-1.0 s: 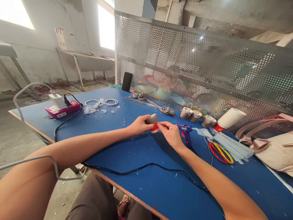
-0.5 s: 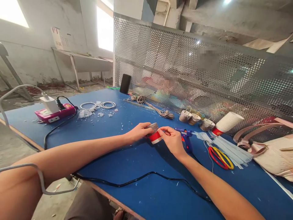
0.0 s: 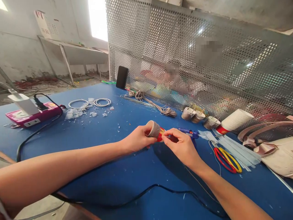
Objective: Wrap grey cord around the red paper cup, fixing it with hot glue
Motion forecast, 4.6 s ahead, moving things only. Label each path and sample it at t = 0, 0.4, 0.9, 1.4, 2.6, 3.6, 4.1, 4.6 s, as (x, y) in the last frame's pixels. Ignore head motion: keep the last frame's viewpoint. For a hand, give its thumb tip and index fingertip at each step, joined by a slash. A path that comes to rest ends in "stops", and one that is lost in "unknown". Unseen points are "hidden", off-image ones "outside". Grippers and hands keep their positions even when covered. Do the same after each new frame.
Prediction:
red paper cup wrapped in grey cord: (156, 131) (155, 134) (156, 137) (157, 137) (161, 146) (163, 148) (164, 152) (164, 152)
grey cord: (220, 169) (215, 165) (215, 165) (215, 164) (228, 194) (227, 189) (229, 192) (231, 192)
left hand: (158, 141)/(162, 136) (157, 141)/(160, 139) (159, 144)/(160, 146) (158, 143)/(160, 146) (163, 153)/(161, 155) (162, 159)/(166, 158) (165, 158)/(162, 160) (164, 157)/(161, 160)
right hand: (164, 137)/(162, 140) (163, 140)/(160, 142) (163, 138)/(161, 141) (163, 138)/(162, 142) (168, 148)/(166, 151) (170, 150)/(168, 152) (171, 150)/(169, 154) (171, 150)/(170, 155)

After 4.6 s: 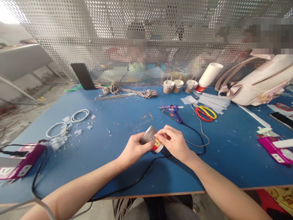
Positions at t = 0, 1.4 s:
red paper cup wrapped in grey cord: (152, 139) (147, 129)
grey cord: (201, 145) (185, 143)
left hand: (153, 142)/(152, 145) (146, 134)/(149, 131)
right hand: (157, 134)/(158, 138) (184, 113)/(181, 119)

